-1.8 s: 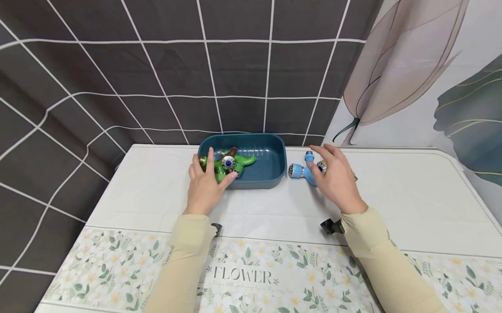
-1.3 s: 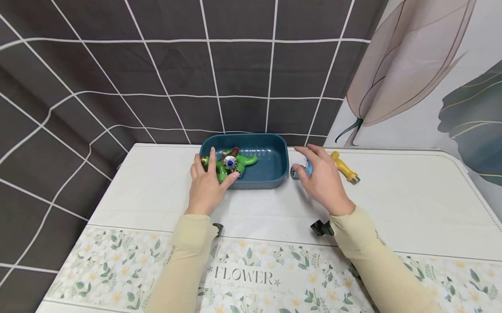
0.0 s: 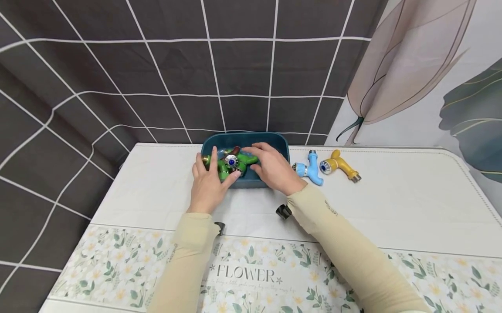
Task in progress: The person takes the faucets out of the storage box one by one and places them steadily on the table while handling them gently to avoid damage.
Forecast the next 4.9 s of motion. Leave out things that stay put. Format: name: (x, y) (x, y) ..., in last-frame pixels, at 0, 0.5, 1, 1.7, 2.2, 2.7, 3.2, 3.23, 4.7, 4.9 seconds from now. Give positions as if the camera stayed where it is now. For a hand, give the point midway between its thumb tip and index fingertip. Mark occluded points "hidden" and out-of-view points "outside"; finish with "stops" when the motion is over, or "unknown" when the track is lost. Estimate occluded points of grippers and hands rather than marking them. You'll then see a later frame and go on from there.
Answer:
right hand: (249, 158) (240, 159) (235, 161) (233, 160) (233, 161) (233, 160) (236, 157) (236, 157) (246, 154) (247, 154)

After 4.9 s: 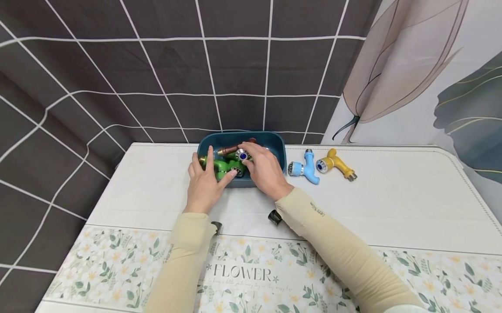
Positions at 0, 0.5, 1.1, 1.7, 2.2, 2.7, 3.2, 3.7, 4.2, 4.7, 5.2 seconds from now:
brown faucet with chrome knob: (237, 150) (239, 148) (243, 146) (251, 146) (260, 145) (274, 146) (286, 152) (297, 158) (306, 165) (307, 173) (308, 184)
right hand: (243, 153) (245, 152) (250, 152) (258, 153) (267, 153) (281, 157) (294, 164) (306, 169) (315, 177) (316, 184) (318, 193)

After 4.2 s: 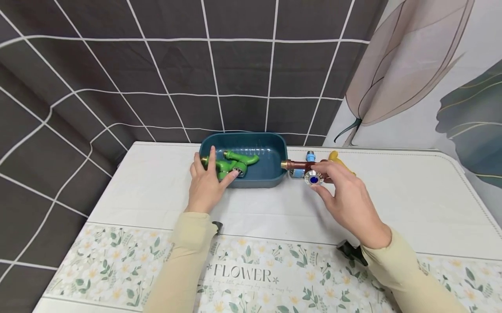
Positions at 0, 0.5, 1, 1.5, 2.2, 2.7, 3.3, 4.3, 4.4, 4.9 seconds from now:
brown faucet with chrome knob: (308, 167) (308, 175) (310, 186) (306, 189) (304, 196) stops
right hand: (316, 178) (318, 186) (319, 195) (314, 198) (310, 208) (305, 214) (307, 214) (308, 213) (308, 213) (308, 208)

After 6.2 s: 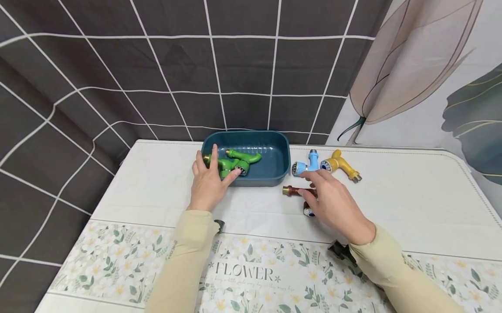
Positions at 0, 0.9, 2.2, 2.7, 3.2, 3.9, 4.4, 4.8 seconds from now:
right hand: (304, 184) (280, 172) (261, 162) (255, 165) (251, 165) (245, 164) (241, 165) (241, 167)

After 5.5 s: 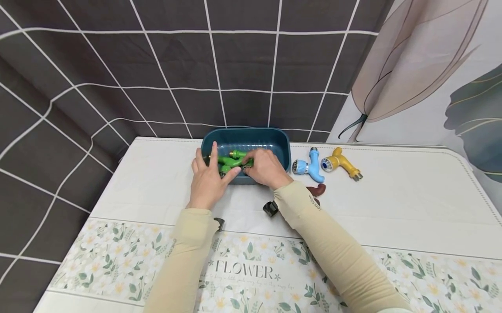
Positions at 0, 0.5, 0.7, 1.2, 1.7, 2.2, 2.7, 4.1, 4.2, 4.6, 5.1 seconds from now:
long green faucet: (245, 156) (247, 155) (247, 155) (246, 154) (247, 150) (253, 147) (261, 143) (286, 143) (287, 144) (295, 147) (303, 150)
right hand: (246, 167) (250, 164) (249, 162) (248, 159) (248, 157) (253, 154) (260, 152) (287, 156) (290, 157) (297, 159) (306, 163)

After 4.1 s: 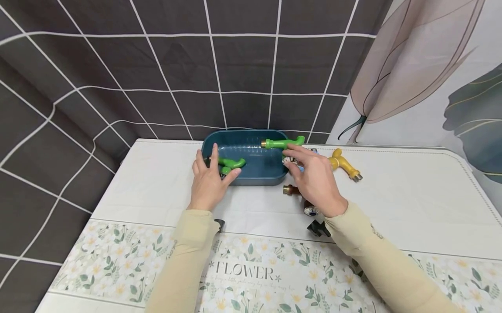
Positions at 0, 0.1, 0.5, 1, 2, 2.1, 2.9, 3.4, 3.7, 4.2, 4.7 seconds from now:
long green faucet: (285, 144) (287, 145) (294, 148) (302, 151) (325, 160) (328, 162) (345, 174) (350, 180) (352, 182) (352, 185) (350, 187)
right hand: (287, 157) (290, 158) (297, 160) (305, 164) (331, 173) (333, 175) (347, 185) (353, 192) (356, 193) (356, 195) (354, 197)

